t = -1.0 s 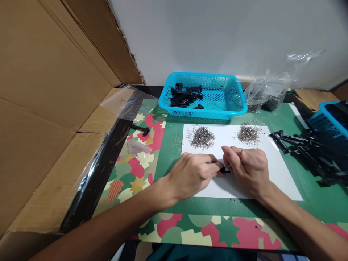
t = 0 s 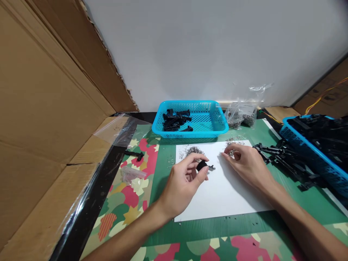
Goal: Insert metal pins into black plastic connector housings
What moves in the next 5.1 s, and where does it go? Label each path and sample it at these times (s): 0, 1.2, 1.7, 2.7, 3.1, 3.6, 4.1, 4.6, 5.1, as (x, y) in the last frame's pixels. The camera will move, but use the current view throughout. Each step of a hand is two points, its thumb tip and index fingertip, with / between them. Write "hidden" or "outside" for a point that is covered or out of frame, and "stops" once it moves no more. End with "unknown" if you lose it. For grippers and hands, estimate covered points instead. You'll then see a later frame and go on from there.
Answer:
black plastic connector housing: (205, 167) (207, 160) (208, 162) (212, 172) (210, 172) (210, 170) (211, 178) (216, 180) (217, 181)
left hand: (209, 167)/(208, 162) (214, 173)/(212, 169) (211, 169)/(211, 172) (216, 176)/(218, 169) (216, 175)/(218, 170) (213, 172)/(216, 171) (215, 177)/(218, 184) (216, 181)/(218, 187) (217, 182)/(220, 182)
right hand: (223, 153)/(225, 156) (215, 170)/(215, 173) (213, 169)/(213, 174) (222, 169)/(227, 174) (223, 168)/(226, 175) (220, 169)/(223, 175) (248, 141)/(232, 156) (239, 148)/(233, 175) (229, 147)/(232, 175)

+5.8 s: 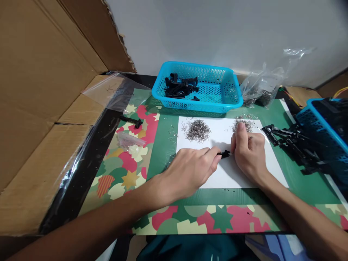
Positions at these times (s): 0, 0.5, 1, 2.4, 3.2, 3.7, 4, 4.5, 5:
black plastic connector housing: (222, 154) (215, 142) (227, 140) hidden hidden hidden hidden hidden hidden
black plastic connector housing: hidden hidden hidden (207, 89) (202, 129) (208, 135) (204, 128) (201, 129) (198, 126)
left hand: (218, 158)/(217, 157) (214, 147)/(217, 140) (210, 155)/(218, 140) (201, 156)/(208, 154) (208, 136)/(215, 136) (215, 141)/(216, 126) (213, 141)/(220, 143) (217, 142)/(218, 143) (213, 136)/(211, 146)
right hand: (237, 122)/(233, 155) (269, 135)/(234, 131) (238, 138)/(231, 138) (214, 91)/(212, 99) (225, 127)/(225, 132) (226, 132)/(223, 134) (227, 136)/(225, 137) (217, 136)/(215, 140) (215, 137)/(212, 139)

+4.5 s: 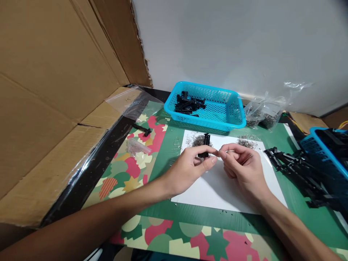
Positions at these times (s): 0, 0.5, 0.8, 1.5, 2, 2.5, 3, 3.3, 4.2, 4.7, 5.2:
black plastic connector housing: (206, 144) (203, 141) (203, 140) (205, 141) (219, 162) (214, 161) (214, 162) (215, 162) (216, 168) (219, 169) (220, 168)
thin metal pin-pushing tool: hidden hidden hidden hidden hidden hidden hidden hidden (245, 165) (234, 163) (233, 160)
left hand: (219, 158)/(221, 159) (217, 153)/(213, 161) (215, 154)/(213, 161) (212, 156)/(213, 162) (216, 168)/(223, 160) (219, 168)/(217, 169) (219, 171)/(220, 164) (218, 173)/(220, 165) (221, 181)/(223, 163) (219, 180)/(224, 168) (212, 175)/(223, 168)
right hand: (221, 153)/(219, 156) (218, 153)/(215, 155) (218, 155)/(216, 158) (217, 159)/(215, 164) (229, 151)/(228, 156) (223, 154)/(222, 160) (223, 158)/(221, 163) (222, 157)/(220, 162) (261, 154)/(236, 159) (252, 135)/(236, 163) (244, 130)/(234, 161)

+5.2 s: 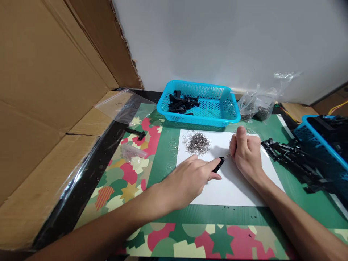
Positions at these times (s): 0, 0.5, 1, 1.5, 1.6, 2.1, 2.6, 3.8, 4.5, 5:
black plastic connector housing: (218, 165) (218, 164) (201, 140) (188, 132) (186, 134) (187, 135) (192, 137) (197, 136) (201, 147) (205, 144)
thin metal pin-pushing tool: (230, 156) (233, 154) (237, 152) (221, 142) (220, 150) hidden hidden hidden hidden hidden
left hand: (211, 173)/(222, 165) (205, 170)/(222, 165) (203, 143)/(203, 128) (193, 136)/(197, 136) (193, 137)/(197, 137) (193, 139)/(197, 145) (199, 143)/(202, 149) (204, 146)/(209, 151) (214, 151)/(213, 162) (213, 148)/(207, 162)
right hand: (239, 125)/(232, 156) (231, 125)/(230, 156) (254, 126)/(244, 155) (234, 130)/(227, 141) (236, 128)/(230, 148) (205, 144)/(203, 148) (209, 148)/(205, 151) (212, 147)/(212, 152) (213, 152)/(212, 154) (212, 158)/(206, 157)

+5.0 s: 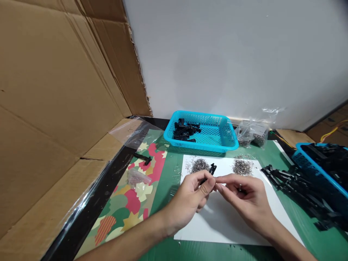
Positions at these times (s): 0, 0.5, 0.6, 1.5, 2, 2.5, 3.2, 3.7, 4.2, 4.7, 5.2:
black plastic connector housing: (211, 172) (205, 167) (207, 169) (209, 173) (213, 174) (212, 167) (213, 167) (217, 169) (217, 174) (213, 167) (209, 172)
left hand: (218, 176)/(214, 190) (220, 179)/(215, 187) (221, 180)/(215, 190) (216, 181)/(204, 198) (218, 182)/(214, 174) (218, 177)/(215, 167) (213, 172)/(220, 166) (221, 178)/(223, 170) (220, 180)/(223, 172) (218, 176)/(219, 168) (219, 180)/(216, 170)
right hand: (218, 186)/(212, 184) (217, 184)/(213, 185) (217, 185)/(213, 186) (214, 185)/(213, 185) (221, 181)/(219, 182) (222, 183)/(217, 184) (229, 183)/(223, 186) (229, 186)/(218, 181) (230, 191)/(220, 184) (231, 189)/(222, 189) (222, 189)/(213, 192)

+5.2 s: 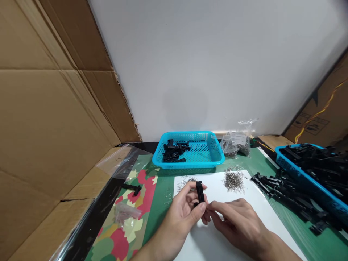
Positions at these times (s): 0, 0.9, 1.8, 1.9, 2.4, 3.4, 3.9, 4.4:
black plastic connector housing: (200, 194) (204, 190) (206, 195) (206, 196) (207, 197) (208, 201) (210, 203) (210, 203)
left hand: (208, 202)/(207, 190) (205, 195)/(210, 185) (208, 199)/(217, 201) (208, 199)/(217, 205) (207, 200)/(212, 215) (207, 202)/(214, 206) (203, 197)/(213, 195) (208, 212)/(206, 207)
right hand: (215, 211)/(207, 216) (219, 205)/(214, 207) (220, 209)/(211, 210) (220, 209)/(210, 210) (222, 213)/(208, 206) (217, 211)/(210, 210) (222, 214)/(210, 210) (215, 204)/(214, 211)

